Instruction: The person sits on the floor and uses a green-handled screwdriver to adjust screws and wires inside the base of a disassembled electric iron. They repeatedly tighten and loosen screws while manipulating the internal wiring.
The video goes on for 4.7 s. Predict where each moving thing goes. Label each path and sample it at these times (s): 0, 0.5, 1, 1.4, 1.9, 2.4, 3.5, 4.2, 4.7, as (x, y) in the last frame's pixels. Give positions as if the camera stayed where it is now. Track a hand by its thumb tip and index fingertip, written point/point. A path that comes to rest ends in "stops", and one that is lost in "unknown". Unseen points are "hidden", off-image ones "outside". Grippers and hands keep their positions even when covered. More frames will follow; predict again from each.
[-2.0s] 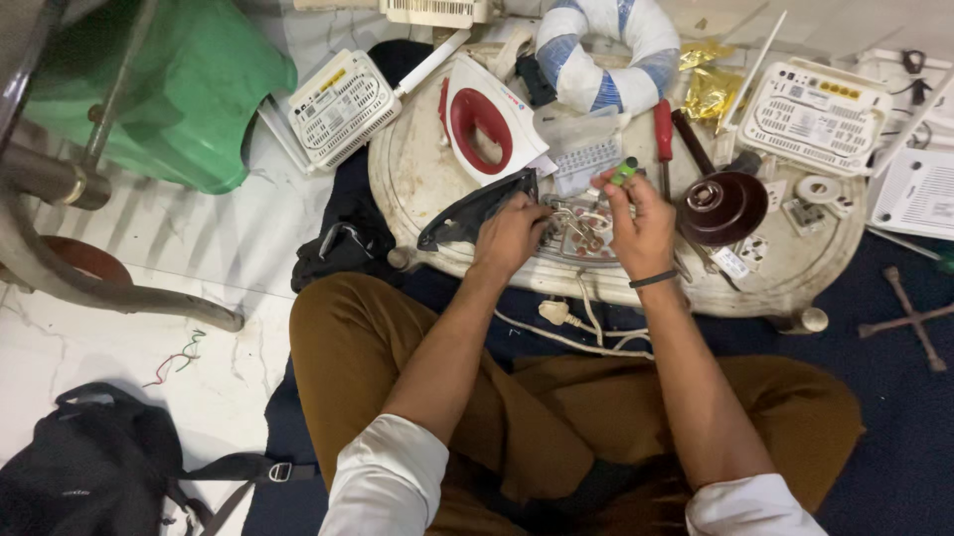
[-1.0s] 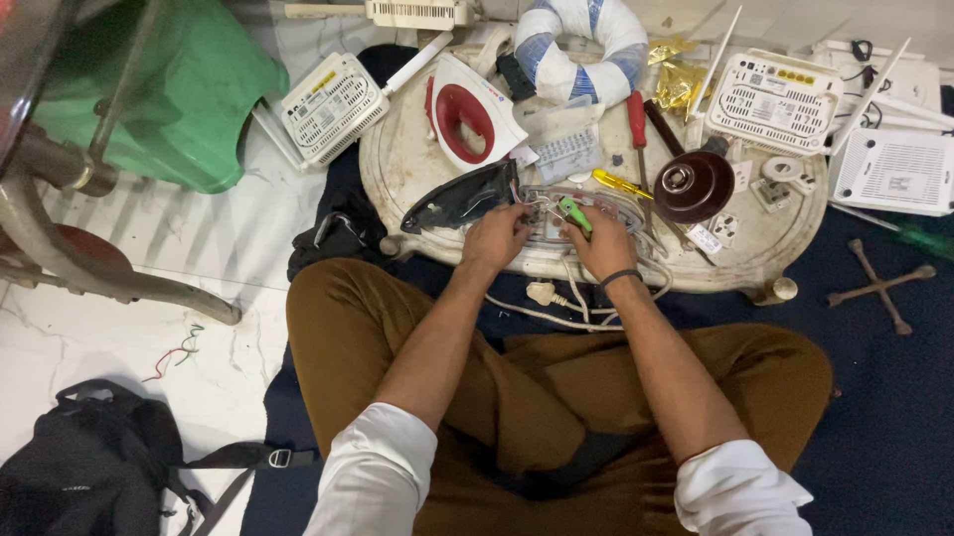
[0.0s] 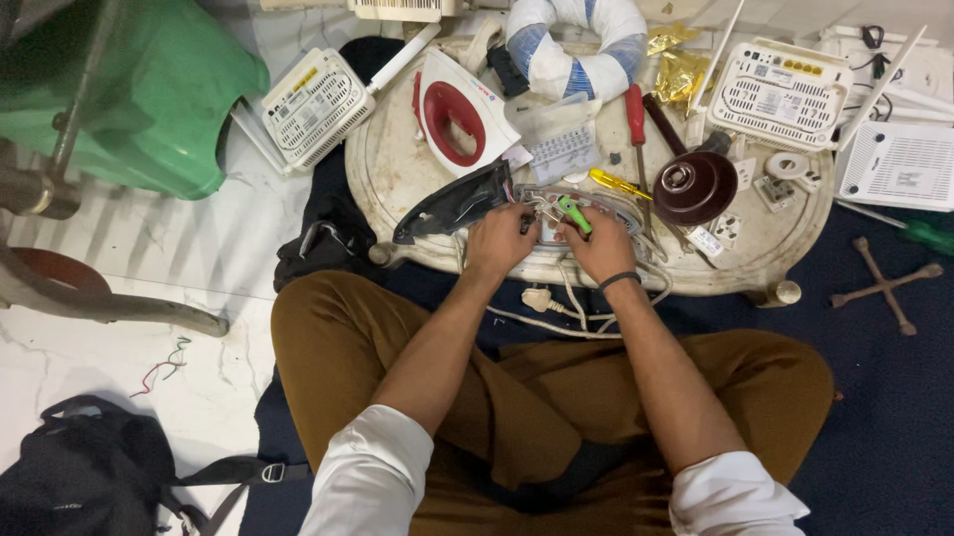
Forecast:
green-handled screwdriver: (574, 214) (574, 216) (574, 217) (573, 218) (572, 219) (573, 219) (582, 210) (544, 241) (536, 252)
dark grey plastic iron cover: (455, 201) (455, 201) (455, 201) (455, 201) (455, 201) (439, 210) (489, 197) (500, 219) (479, 236)
left hand: (535, 228)/(529, 212) (537, 224)/(529, 215) (521, 206)/(517, 200) (523, 211)/(520, 195) (523, 211)/(521, 195) (498, 178)/(496, 161) (474, 194)/(471, 175) (513, 192)/(498, 179) (490, 194)/(483, 189)
right hand: (561, 228)/(571, 220) (561, 228)/(571, 221) (562, 231)/(573, 222) (561, 232)/(571, 221) (560, 231)/(571, 221) (561, 231)/(571, 220) (562, 218)/(562, 210) (532, 275)/(522, 234) (529, 274)/(510, 249)

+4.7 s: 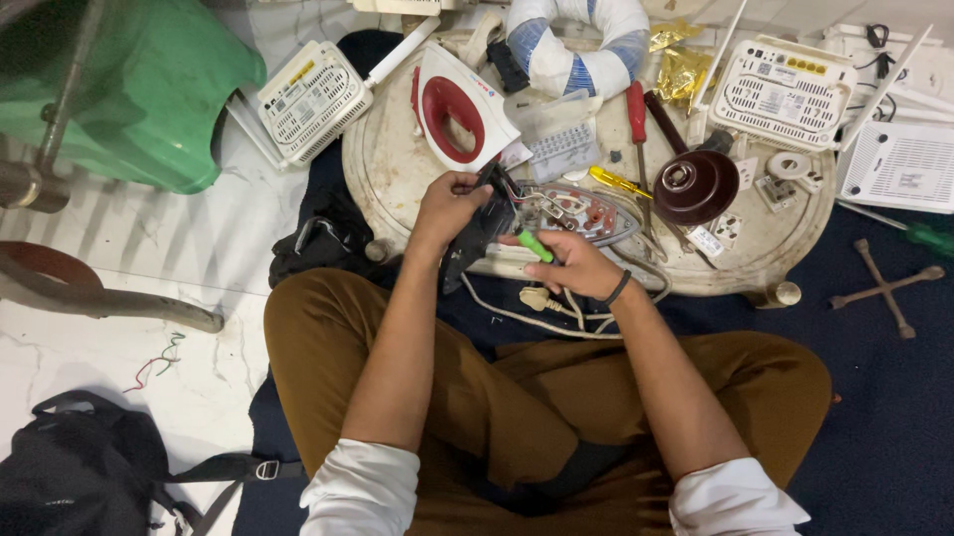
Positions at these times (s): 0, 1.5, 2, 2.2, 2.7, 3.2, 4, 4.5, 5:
green-handled screwdriver: (535, 247) (617, 209) (607, 215) (608, 218) (613, 207) stops
left hand: (489, 188)/(480, 182) (561, 250)/(556, 194) (555, 259)/(557, 194) stops
right hand: (528, 270)/(509, 244) (605, 228)/(612, 243) (594, 244)/(602, 217) (590, 249)/(603, 214) (590, 251)/(604, 209) (592, 248)/(600, 212) (601, 240)/(600, 216) (593, 227)/(597, 214) (592, 228)/(598, 215)

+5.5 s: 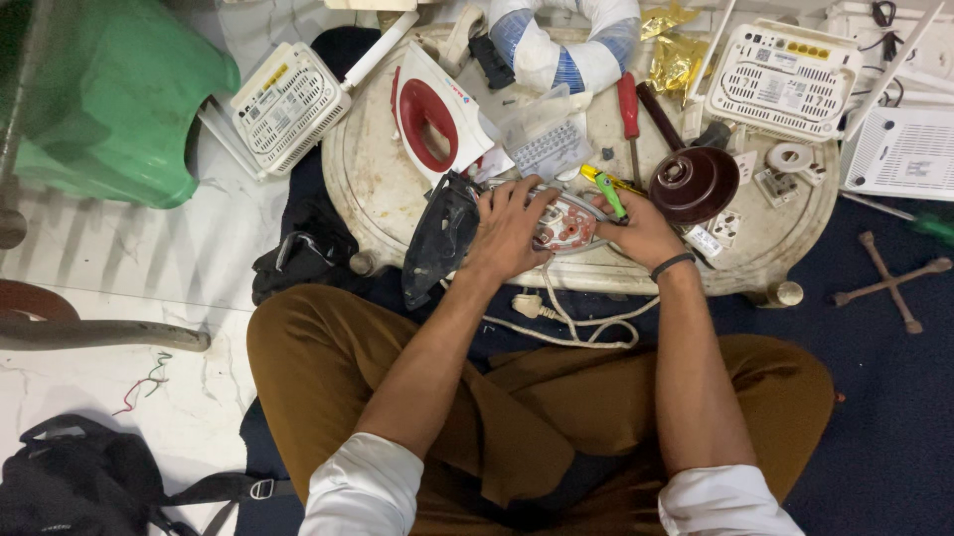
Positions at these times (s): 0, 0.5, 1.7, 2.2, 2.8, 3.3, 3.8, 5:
dark grey plastic iron cover: (441, 238) (441, 238) (441, 238) (441, 238) (441, 238) (441, 238) (441, 238) (464, 225)
left hand: (548, 262)/(553, 191) (547, 260)/(553, 191) (549, 263)/(555, 193) (550, 261)/(556, 190) (549, 262)/(555, 192) (549, 262)/(556, 193) (548, 262)/(555, 190) (465, 180)/(445, 198)
right hand: (594, 230)/(593, 206) (601, 229)/(594, 207) (599, 223)/(594, 207) (608, 219)/(595, 207) (607, 219)/(595, 207) (607, 217)/(594, 205) (607, 217)/(595, 203) (576, 209)/(577, 196)

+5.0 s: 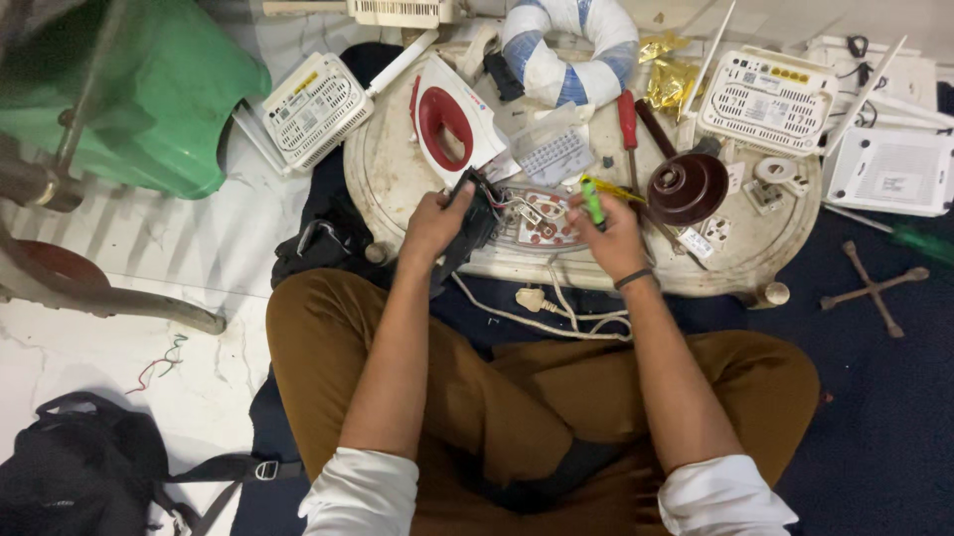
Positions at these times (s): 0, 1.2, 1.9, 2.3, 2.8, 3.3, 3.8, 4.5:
green-handled screwdriver: (593, 204) (485, 284) (515, 267) (512, 267) (484, 283) (484, 283) (525, 263) (493, 296)
dark grey plastic iron cover: (468, 228) (473, 229) (491, 228) (490, 228) (481, 236) (483, 235) (501, 221) (482, 233)
left hand: (468, 191)/(449, 209) (446, 183)/(463, 192) (498, 237)/(511, 231) (504, 241)/(508, 232) (496, 245)/(504, 238) (495, 246)/(504, 236) (492, 240)/(502, 221) (487, 230)/(495, 220)
right hand: (571, 217)/(571, 207) (466, 310)/(479, 241) (490, 300)/(495, 238) (482, 293)/(493, 229) (456, 311)/(477, 238) (460, 316)/(477, 236) (500, 281)/(512, 221) (471, 305)/(477, 245)

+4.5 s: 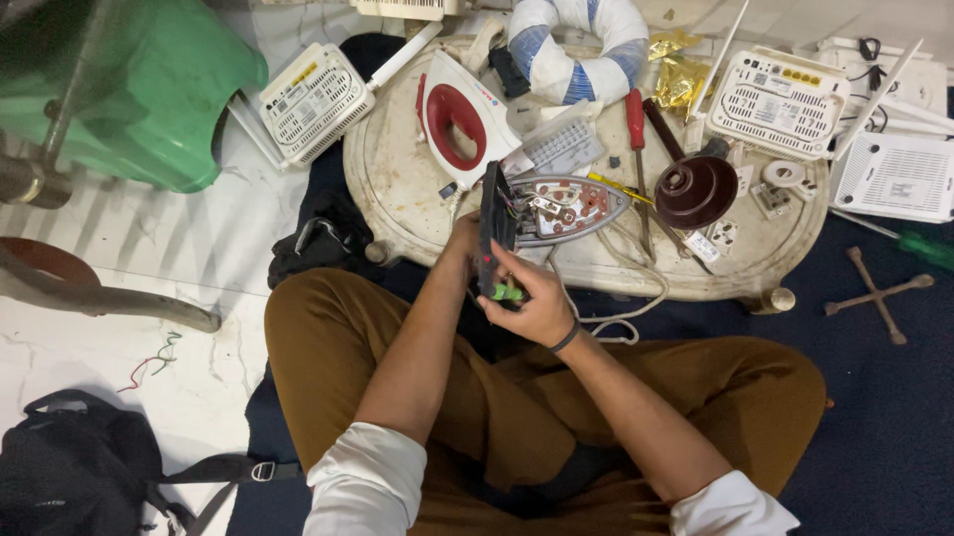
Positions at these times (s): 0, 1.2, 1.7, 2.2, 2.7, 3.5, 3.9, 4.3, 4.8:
green-handled screwdriver: (508, 292) (530, 289) (504, 296) (554, 270) (558, 279) (529, 287) (501, 316) (515, 306) (553, 283)
dark grey plastic iron cover: (493, 228) (496, 243) (493, 243) (517, 223) (527, 217) (518, 222) (492, 235) (498, 235) (521, 219)
left hand: (495, 225)/(503, 215) (477, 188)/(492, 176) (485, 182)/(486, 172) (487, 176)/(486, 171) (490, 189)/(488, 171) (485, 208)/(486, 181) (482, 195)/(480, 176) (473, 193)/(484, 179) (481, 201)/(482, 187)
right hand: (486, 301)/(495, 240) (517, 322)/(502, 259) (479, 335)/(504, 248) (519, 264)/(538, 220) (532, 255)/(559, 213) (515, 274)/(524, 268) (518, 311)/(500, 251) (515, 290)/(509, 245) (527, 263)/(524, 262)

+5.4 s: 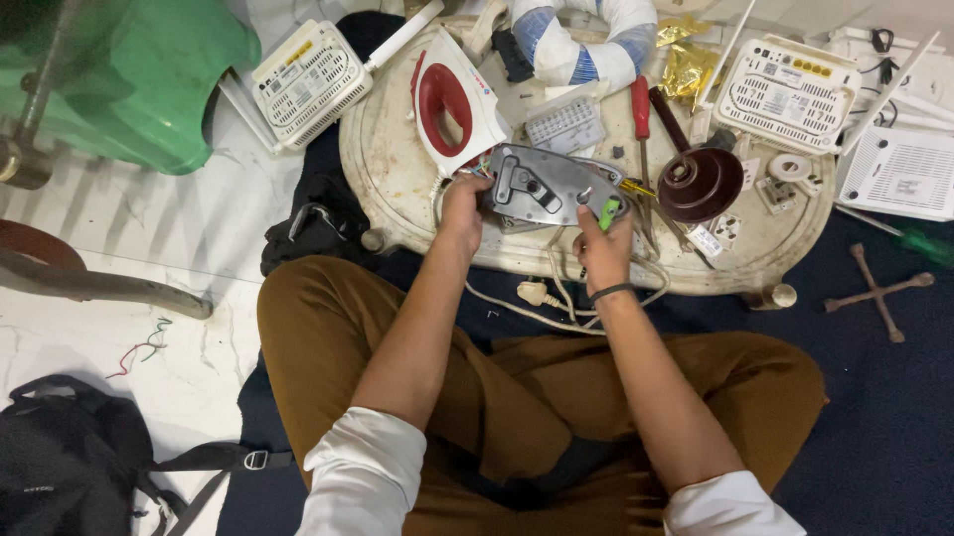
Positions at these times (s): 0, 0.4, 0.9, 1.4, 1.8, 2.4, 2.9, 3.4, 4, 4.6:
green-handled screwdriver: (608, 214) (608, 189) (625, 177) (628, 180) (626, 182) (629, 183) (626, 189) (636, 188) (631, 192) (628, 197)
left hand: (487, 180)/(486, 169) (498, 189)/(499, 183) (510, 209)/(503, 199) (514, 211)/(511, 215) (502, 197)/(504, 209) (511, 198)/(511, 214) (501, 187)/(503, 206) (507, 175)/(494, 187) (495, 166)/(493, 169) (484, 176)/(493, 164)
right hand: (582, 210)/(598, 201) (591, 193)/(625, 169) (608, 181)/(638, 153) (610, 185)/(636, 155) (608, 190)/(633, 160) (608, 185)/(634, 163) (597, 200)/(620, 184) (599, 206)/(639, 171) (598, 202)/(601, 194) (598, 211)/(605, 204)

